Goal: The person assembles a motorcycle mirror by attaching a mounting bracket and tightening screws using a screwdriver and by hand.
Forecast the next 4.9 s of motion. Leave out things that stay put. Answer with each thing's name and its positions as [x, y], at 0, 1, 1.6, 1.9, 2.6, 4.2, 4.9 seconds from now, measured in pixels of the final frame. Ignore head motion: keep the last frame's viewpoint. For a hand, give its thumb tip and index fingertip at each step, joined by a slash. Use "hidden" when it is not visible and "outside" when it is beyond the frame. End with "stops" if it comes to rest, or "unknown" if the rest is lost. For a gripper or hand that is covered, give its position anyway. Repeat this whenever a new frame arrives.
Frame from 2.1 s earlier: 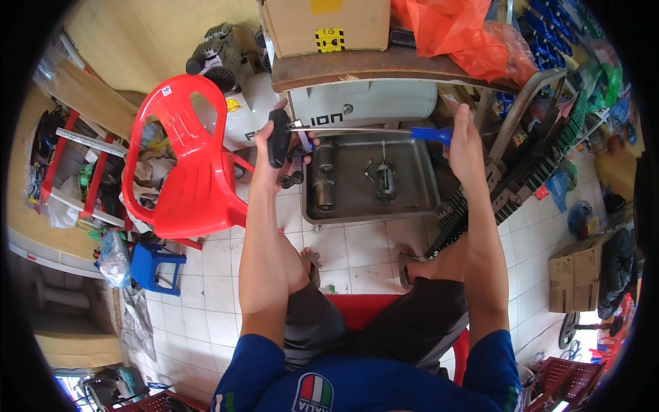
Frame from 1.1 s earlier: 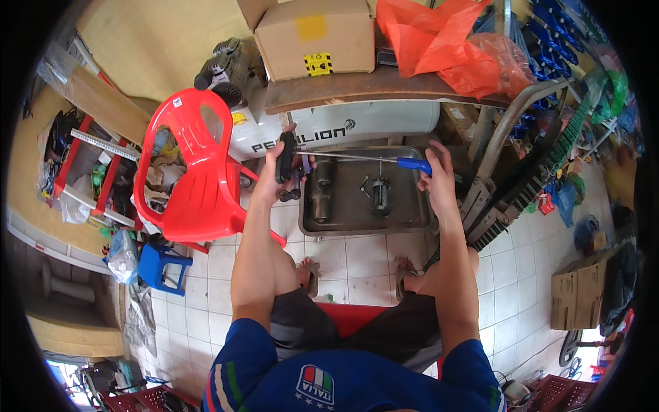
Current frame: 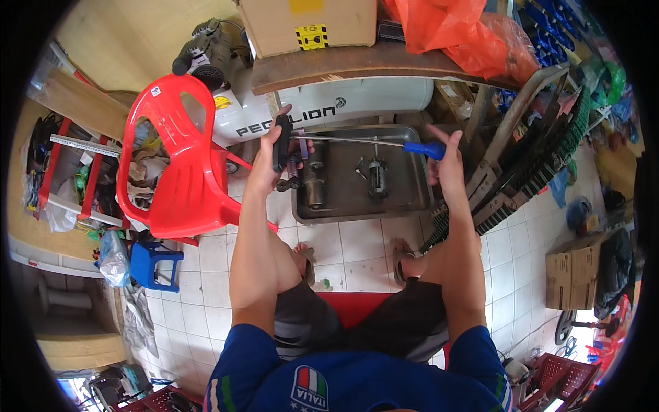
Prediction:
black motorcycle mirror with purple bracket: [284, 145] [280, 145] [279, 145] [277, 143] [308, 142] [312, 143] [335, 151]
long blue-handled screwdriver: [384, 143] [381, 141] [377, 147] [379, 140] [401, 142] [390, 163] hidden
left hand: [273, 125]/[286, 110] [270, 123]/[284, 110] [269, 122]/[283, 108] [266, 121]/[282, 107] [296, 122]/[319, 112] [297, 125]/[323, 116] [323, 128]/[347, 120]
right hand: [458, 129]/[426, 128] [447, 134]/[427, 129] [438, 135]/[424, 132] [438, 137]/[429, 124] [458, 132]/[447, 140] [408, 186]/[415, 176] [352, 150]/[352, 138]

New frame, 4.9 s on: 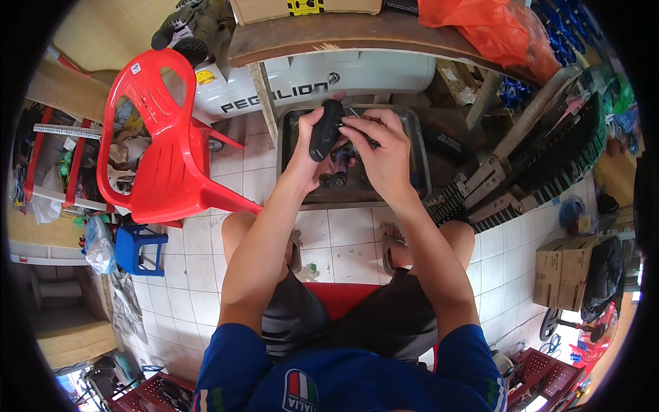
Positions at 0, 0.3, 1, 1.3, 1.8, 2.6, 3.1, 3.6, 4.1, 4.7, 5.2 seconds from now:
black motorcycle mirror with purple bracket: [327, 133] [326, 131] [296, 125] [295, 126] [291, 128] [340, 140] [351, 147] stops
left hand: [315, 106]/[344, 98] [314, 105]/[340, 96] [274, 99]/[323, 82] [272, 100]/[320, 80] [267, 101]/[321, 80] [333, 119]/[340, 95] [343, 126]/[351, 99] [331, 114]/[357, 104] [327, 115]/[354, 106] [329, 113]/[360, 100] [328, 111]/[360, 103]
right hand: [348, 132]/[348, 119] [355, 126]/[356, 116] [341, 165]/[344, 162] [340, 174]/[345, 175] [343, 164]/[346, 167] [377, 139]/[361, 126] [376, 137]/[369, 137] [370, 140]/[377, 132] [360, 148]/[381, 131] stops

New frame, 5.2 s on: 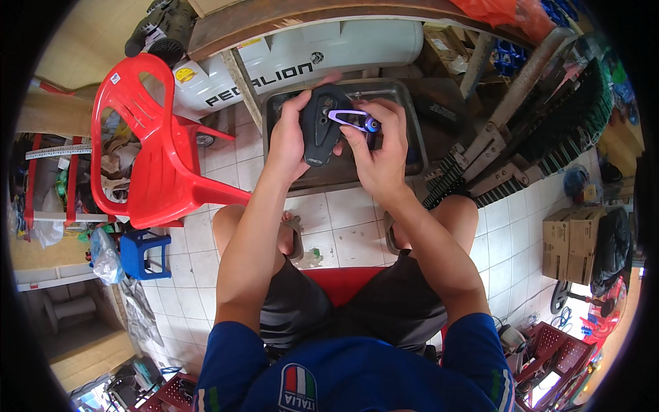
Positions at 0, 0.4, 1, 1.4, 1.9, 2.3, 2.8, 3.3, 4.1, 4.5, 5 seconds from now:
black motorcycle mirror with purple bracket: [327, 124] [332, 117] [357, 110] [358, 113] [351, 115] [340, 117] [340, 118] [337, 113] stops
left hand: [303, 91]/[338, 78] [307, 87]/[341, 86] [312, 93]/[339, 93] [311, 90]/[321, 83] [321, 94]/[323, 74] [320, 96]/[328, 78] [324, 103]/[330, 81] [332, 115]/[330, 74] [326, 103]/[329, 76] [338, 121]/[328, 72] [333, 119]/[331, 75]
right hand: [343, 128]/[362, 105] [354, 120]/[370, 104] [380, 101]/[380, 100] [377, 104]/[354, 112] [377, 101]/[360, 107] [365, 106]/[364, 102] [353, 121]/[372, 101] [352, 124]/[369, 104] [354, 120]/[369, 101] stops

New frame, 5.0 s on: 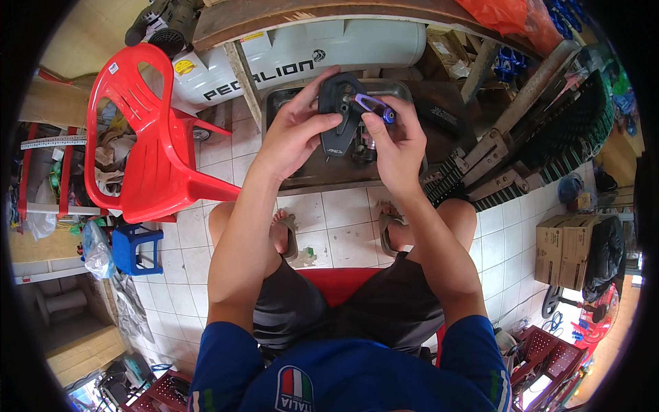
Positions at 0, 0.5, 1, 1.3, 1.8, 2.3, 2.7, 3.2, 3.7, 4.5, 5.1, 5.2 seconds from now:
black motorcycle mirror with purple bracket: [342, 112] [342, 111] [342, 110] [342, 110] [341, 108] [357, 109] [361, 111] [366, 100] [354, 116] [339, 105] stops
left hand: [339, 118]/[337, 72] [337, 119]/[343, 87] [336, 119]/[340, 83] [339, 119]/[339, 79] [343, 118]/[336, 78] [338, 109]/[330, 69] [341, 102]/[331, 70] [327, 93]/[331, 94] [330, 92]/[327, 85] [334, 119]/[334, 81] [328, 112]/[336, 87] [329, 111]/[337, 88]
right hand: [363, 117]/[374, 100] [362, 119]/[373, 100] [362, 121]/[373, 101] [363, 121]/[374, 101] [359, 120]/[373, 100] [383, 101]/[359, 106] [373, 122]/[345, 120] [374, 114]/[346, 122] [377, 103]/[363, 109] [358, 120]/[370, 104] [356, 120]/[377, 110] [359, 118]/[378, 110]

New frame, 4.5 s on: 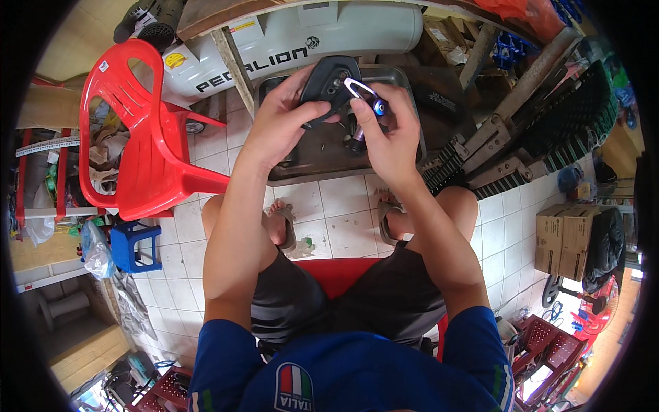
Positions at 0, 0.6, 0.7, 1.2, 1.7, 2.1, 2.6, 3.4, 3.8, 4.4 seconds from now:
black motorcycle mirror with purple bracket: [333, 91] [332, 90] [332, 92] [331, 93] [331, 91] [331, 85] [290, 75] [262, 71] [247, 71] [250, 72]
long blue-handled screwdriver: hidden hidden hidden hidden hidden hidden [381, 116] [398, 88] [374, 80] [370, 91]
left hand: [327, 105]/[327, 66] [320, 98]/[329, 72] [321, 96]/[331, 73] [319, 93]/[333, 73] [325, 101]/[329, 67] [346, 101]/[339, 78] [297, 74]/[296, 64] [285, 78]/[274, 67] [271, 78]/[256, 67] [273, 80]/[260, 67]
right hand: [352, 105]/[365, 89] [351, 106]/[373, 95] [354, 103]/[373, 95] [362, 96]/[374, 94] [357, 100]/[371, 93] [344, 113]/[361, 98] [398, 113]/[409, 105] [418, 106]/[423, 107] [427, 103]/[426, 108] [411, 107]/[414, 109]

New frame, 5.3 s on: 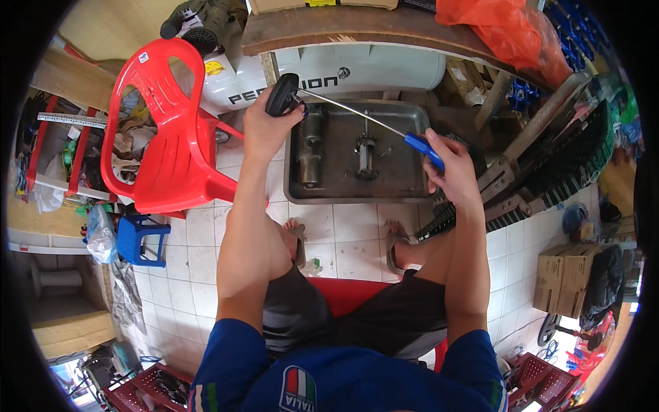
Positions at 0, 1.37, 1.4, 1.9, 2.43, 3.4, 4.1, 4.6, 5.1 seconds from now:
black motorcycle mirror with purple bracket: [283, 95] [270, 98] [271, 100] [290, 93] [272, 99] [290, 100] [280, 101] stops
long blue-handled screwdriver: [383, 125] [372, 127] [372, 129] [394, 119] [381, 119] [398, 120] [389, 116] [389, 114] [387, 106]
left hand: [301, 108]/[290, 90] [287, 113]/[277, 92] [287, 114]/[277, 94] [307, 105]/[288, 82] [288, 110]/[277, 94] [304, 115]/[293, 95] [296, 113]/[285, 97] [299, 107]/[282, 86] [296, 106]/[281, 89]
right hand: [429, 133]/[417, 141] [417, 145]/[419, 134] [415, 147]/[418, 135] [462, 124]/[439, 131] [426, 137]/[433, 126] [464, 122]/[448, 120] [447, 131]/[452, 111] [484, 127]/[438, 127] [456, 122]/[452, 109]

